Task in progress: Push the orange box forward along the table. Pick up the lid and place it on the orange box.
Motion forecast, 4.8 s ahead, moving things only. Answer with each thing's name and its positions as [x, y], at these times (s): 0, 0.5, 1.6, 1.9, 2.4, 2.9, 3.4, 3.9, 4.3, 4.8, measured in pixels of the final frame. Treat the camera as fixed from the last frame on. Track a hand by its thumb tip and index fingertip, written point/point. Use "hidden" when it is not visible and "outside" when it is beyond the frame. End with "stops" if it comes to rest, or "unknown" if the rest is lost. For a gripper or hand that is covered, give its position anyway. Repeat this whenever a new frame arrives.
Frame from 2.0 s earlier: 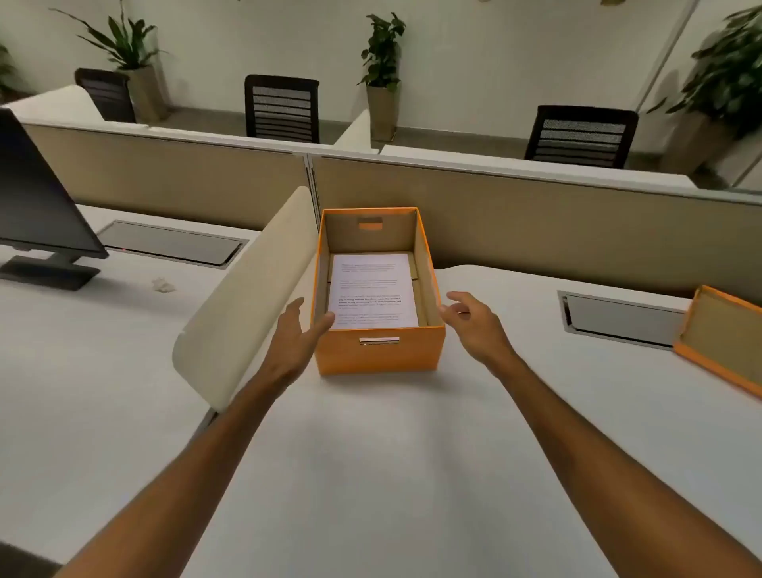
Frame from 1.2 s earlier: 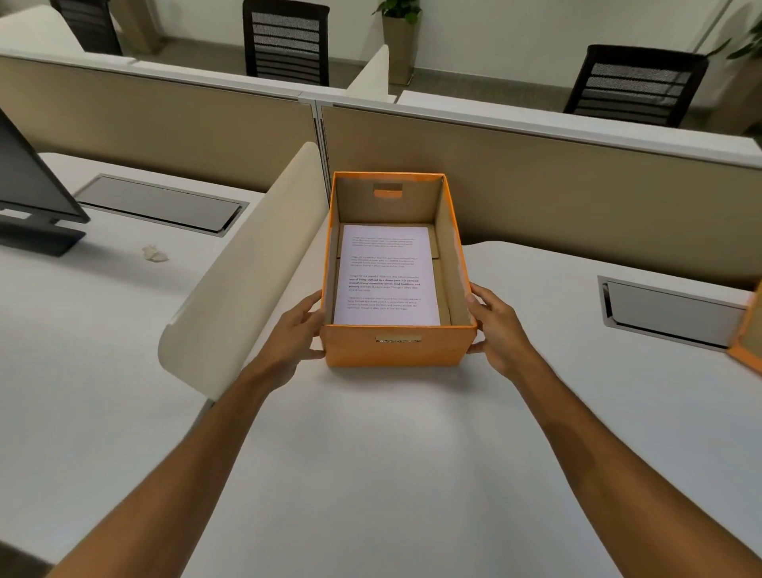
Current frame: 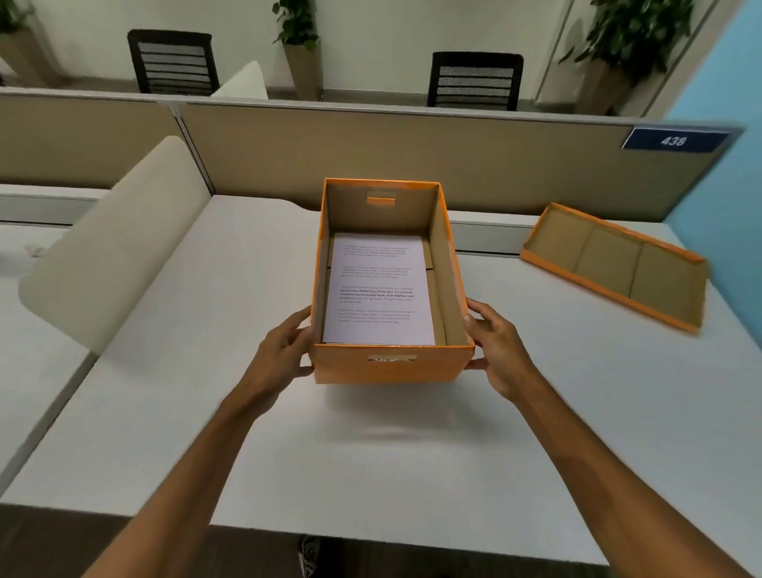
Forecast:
orange cardboard box: [388, 286] [467, 341] [463, 348] stops
orange box lid: [617, 265] [617, 265] [617, 265] [617, 265] [617, 265] [617, 265] [617, 265] [608, 257] [608, 251] [602, 217]
left hand: [318, 322]/[317, 303] [422, 393]/[412, 369] [447, 418]/[429, 383] [512, 406]/[505, 373] [628, 341]/[620, 314] [647, 300]/[630, 287] [620, 290]/[615, 292] [624, 282]/[613, 279] [627, 269]/[613, 256] [648, 250]/[623, 235]
right hand: [467, 312]/[461, 297] [579, 380]/[565, 359] [612, 424]/[609, 400] [647, 428]/[642, 404] [714, 373]/[705, 358] [713, 316]/[706, 312] [700, 320]/[708, 317] [691, 310]/[689, 306] [727, 296]/[741, 291] [696, 292]/[697, 285]

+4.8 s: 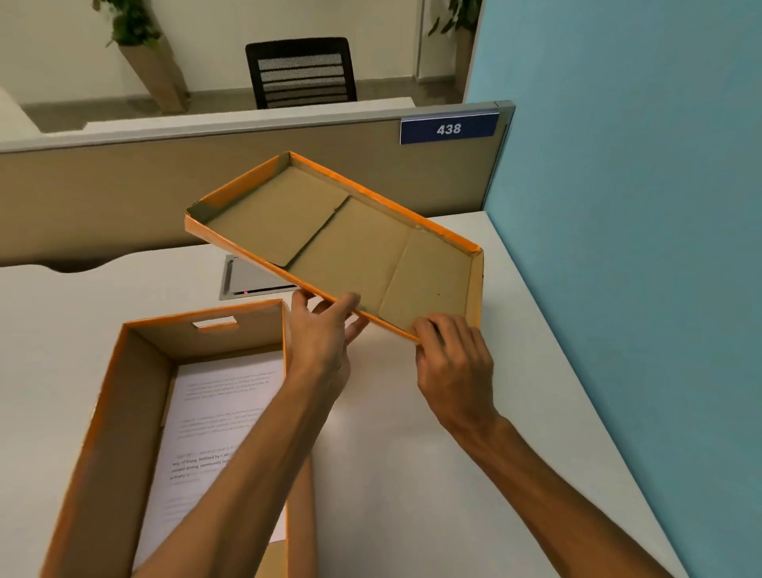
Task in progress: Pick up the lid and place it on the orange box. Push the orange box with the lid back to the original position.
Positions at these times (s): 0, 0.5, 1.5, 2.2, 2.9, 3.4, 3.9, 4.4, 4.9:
orange box lid: [343, 247] [200, 234] [143, 342] [148, 486] [169, 482] [188, 461] [212, 451] stops
left hand: [357, 296]/[334, 280] [204, 312]/[197, 288] outside outside outside [55, 530]/[53, 481] [77, 380]/[104, 373] [102, 348]/[115, 359] [95, 363]/[112, 365]
right hand: [422, 335]/[423, 325] [313, 364]/[324, 346] [241, 549]/[317, 426] [238, 576]/[278, 521] [262, 553]/[294, 506] [259, 456]/[291, 430] [271, 334]/[282, 339] [272, 315]/[282, 324] [265, 328]/[276, 338]

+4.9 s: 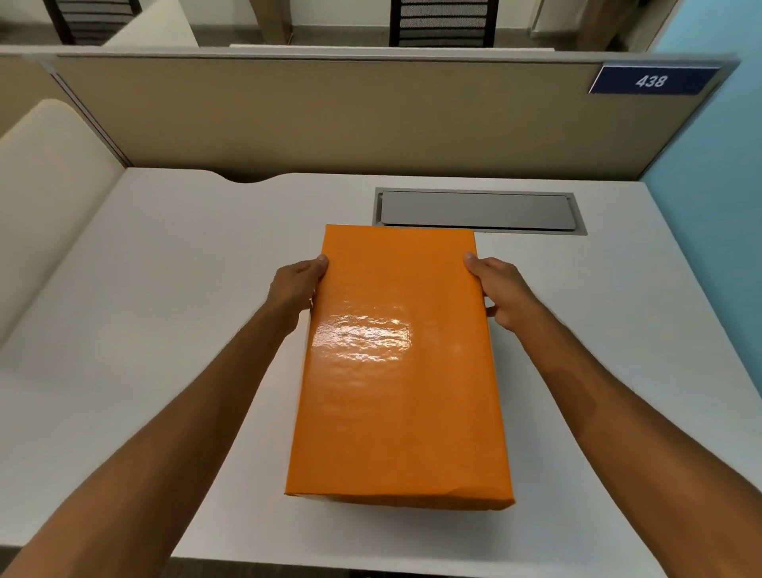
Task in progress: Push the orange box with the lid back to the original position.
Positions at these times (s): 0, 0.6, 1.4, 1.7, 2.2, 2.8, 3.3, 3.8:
orange cardboard box: [396, 504] [394, 510] [356, 474] [297, 437] [140, 366] [81, 295] [88, 268] [78, 266]
orange box lid: [400, 358] [399, 362] [346, 330] [278, 300] [135, 243] [81, 198] [90, 177] [76, 174]
left hand: [325, 255]/[322, 262] [317, 370]/[303, 343] [269, 350]/[250, 318] [199, 324]/[182, 298] [59, 257]/[61, 240] [36, 213]/[39, 201] [45, 186]/[46, 179] [40, 180]/[25, 159]
right hand: [467, 253]/[463, 266] [477, 346]/[478, 337] [429, 318]/[436, 296] [364, 281]/[372, 263] [220, 234]/[241, 224] [146, 196]/[172, 191] [147, 175]/[174, 173] [164, 189]/[186, 185]

